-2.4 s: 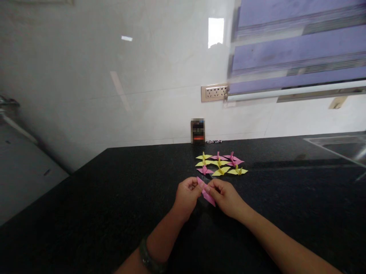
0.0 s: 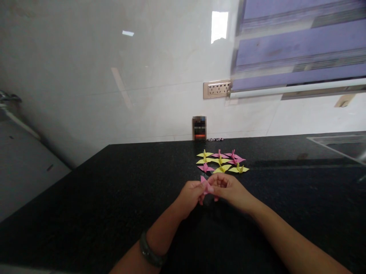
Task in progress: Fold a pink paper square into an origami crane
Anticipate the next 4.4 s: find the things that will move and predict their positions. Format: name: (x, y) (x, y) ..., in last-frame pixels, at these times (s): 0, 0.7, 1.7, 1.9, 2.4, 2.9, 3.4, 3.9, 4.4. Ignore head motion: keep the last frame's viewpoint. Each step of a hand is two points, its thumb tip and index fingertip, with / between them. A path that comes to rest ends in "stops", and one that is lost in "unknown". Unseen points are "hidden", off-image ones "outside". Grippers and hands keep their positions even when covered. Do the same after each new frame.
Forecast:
left hand: (207, 182)/(209, 197) (205, 182)/(207, 190) (203, 179)/(208, 186) (204, 179)/(207, 186) (206, 181)/(206, 182) (209, 189)/(211, 183) stops
right hand: (210, 188)/(209, 187) (209, 186)/(210, 189) (208, 188)/(208, 190) (209, 188)/(208, 191) (209, 187)/(209, 192) (214, 182)/(215, 188) (212, 184)/(211, 188) (215, 186)/(204, 175) (215, 185)/(206, 176)

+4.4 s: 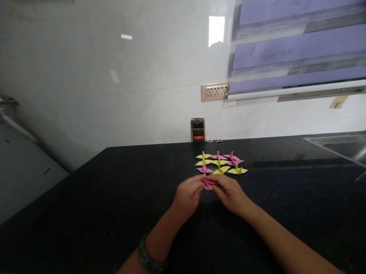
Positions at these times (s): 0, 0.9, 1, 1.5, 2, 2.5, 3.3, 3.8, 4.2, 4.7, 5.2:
left hand: (202, 188)/(211, 186) (206, 186)/(202, 176) (206, 186)/(203, 177) (206, 184)/(204, 188) (210, 188)/(208, 190) (214, 193)/(211, 195) (205, 184)/(209, 189) (208, 187)/(210, 194) (209, 190)/(209, 188) (204, 183)/(206, 184) (204, 183)/(207, 186)
right hand: (213, 187)/(205, 178) (209, 184)/(204, 182) (209, 184)/(205, 184) (208, 186)/(205, 187) (210, 184)/(209, 188) (208, 187)/(212, 193) (210, 186)/(206, 186) (213, 190)/(210, 189) (212, 184)/(211, 180) (209, 188)/(209, 184) (210, 188)/(210, 187)

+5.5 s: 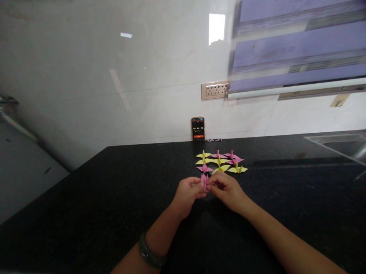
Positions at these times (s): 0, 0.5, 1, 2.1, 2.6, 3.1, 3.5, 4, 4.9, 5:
left hand: (206, 182)/(208, 184) (204, 182)/(206, 185) (207, 185)/(204, 177) (208, 185)/(204, 183) (208, 184)/(202, 177) (210, 186)/(212, 178) (205, 183)/(208, 182) (205, 185)/(204, 176) (208, 186)/(206, 182) (208, 187)/(207, 184)

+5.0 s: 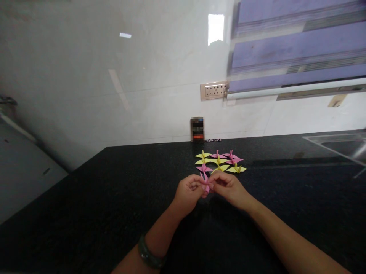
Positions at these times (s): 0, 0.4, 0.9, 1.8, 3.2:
left hand: (208, 187)/(206, 184) (207, 189)/(209, 188) (207, 185)/(208, 182) (200, 178)/(200, 181) (207, 190)/(209, 186)
right hand: (211, 185)/(209, 185) (212, 182)/(209, 181) (210, 182)/(208, 184) (213, 176)/(210, 182) (211, 185)/(212, 183)

